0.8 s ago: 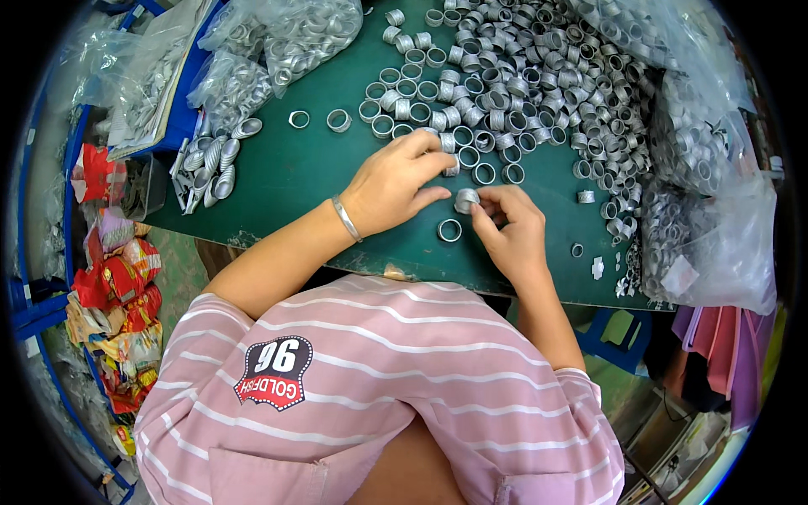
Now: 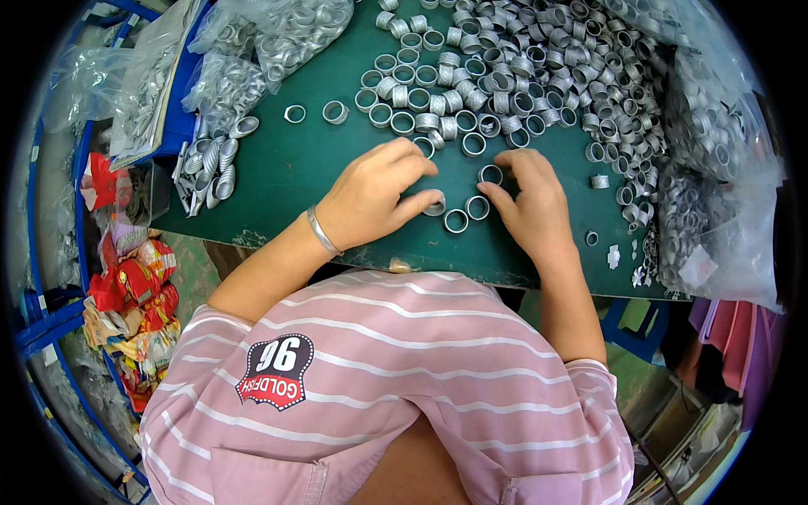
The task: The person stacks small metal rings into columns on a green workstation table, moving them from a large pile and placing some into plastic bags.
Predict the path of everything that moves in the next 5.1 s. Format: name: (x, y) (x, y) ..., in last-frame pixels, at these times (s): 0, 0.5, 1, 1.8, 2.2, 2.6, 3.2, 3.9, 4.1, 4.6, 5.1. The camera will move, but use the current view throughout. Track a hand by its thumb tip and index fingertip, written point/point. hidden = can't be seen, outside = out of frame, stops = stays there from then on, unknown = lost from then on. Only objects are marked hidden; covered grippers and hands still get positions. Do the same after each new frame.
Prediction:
small threaded metal ring: (456, 221) (456, 221) (456, 221) (456, 221) (456, 221) (456, 221) (456, 221) (456, 221) (453, 224) (464, 232) (468, 243)
small threaded metal ring: (477, 207) (477, 207) (477, 207) (477, 207) (477, 207) (477, 207) (482, 213) (436, 191) (381, 183) (388, 195) (382, 189)
small threaded metal ring: (490, 177) (472, 194) (474, 201) (478, 227) (451, 258) (451, 275) (398, 200) (411, 198) (381, 195) (376, 198) hidden
left hand: (431, 197)/(435, 174) (459, 207)/(456, 170) (455, 212)/(452, 176) (461, 230)/(477, 195) (446, 209)/(459, 194) (440, 283)/(453, 267) (405, 209)/(412, 181) (434, 207)/(450, 179) (379, 153)/(391, 156) (413, 199)/(405, 187) (404, 191)/(398, 179)
right hand: (491, 187)/(504, 166) (478, 215)/(506, 173) (490, 213)/(489, 172) (490, 191)/(463, 202) (496, 196)/(484, 184) (476, 261)/(480, 248) (487, 231)/(510, 179) (488, 202)/(473, 212) (453, 230)/(462, 199) (481, 232)/(486, 188) (447, 205)/(449, 177)

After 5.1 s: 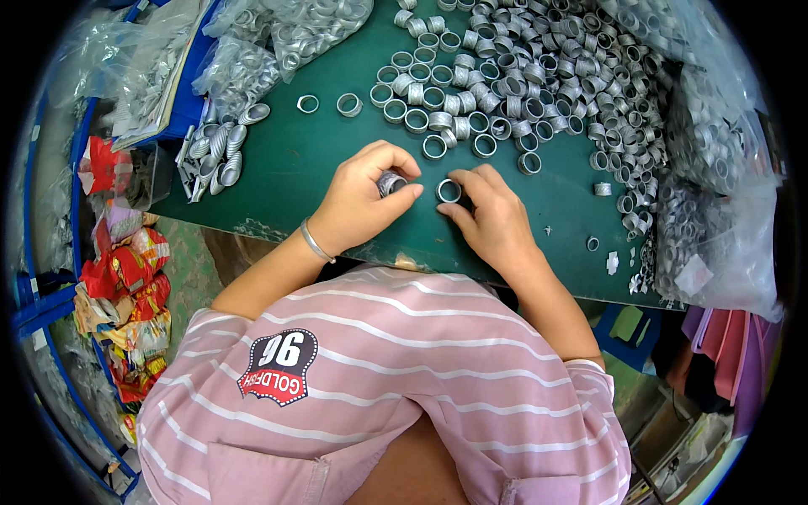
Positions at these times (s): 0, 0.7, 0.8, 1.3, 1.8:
small threaded metal ring: (478, 241) (482, 257) (483, 255) (490, 248) (497, 241)
small threaded metal ring: (393, 184) (430, 212) (422, 213) (402, 178) (422, 194)
small threaded metal ring: (449, 191) (465, 212) (447, 211) (475, 177) (489, 193)
left hand: (415, 188)/(410, 175) (457, 241)/(467, 184) (452, 230)/(464, 188) (428, 192)/(422, 177) (449, 217)/(447, 190)
right hand: (455, 204)/(459, 177) (492, 193)/(453, 240) (469, 198)/(453, 238) (475, 195)/(482, 167) (512, 177)/(469, 190)

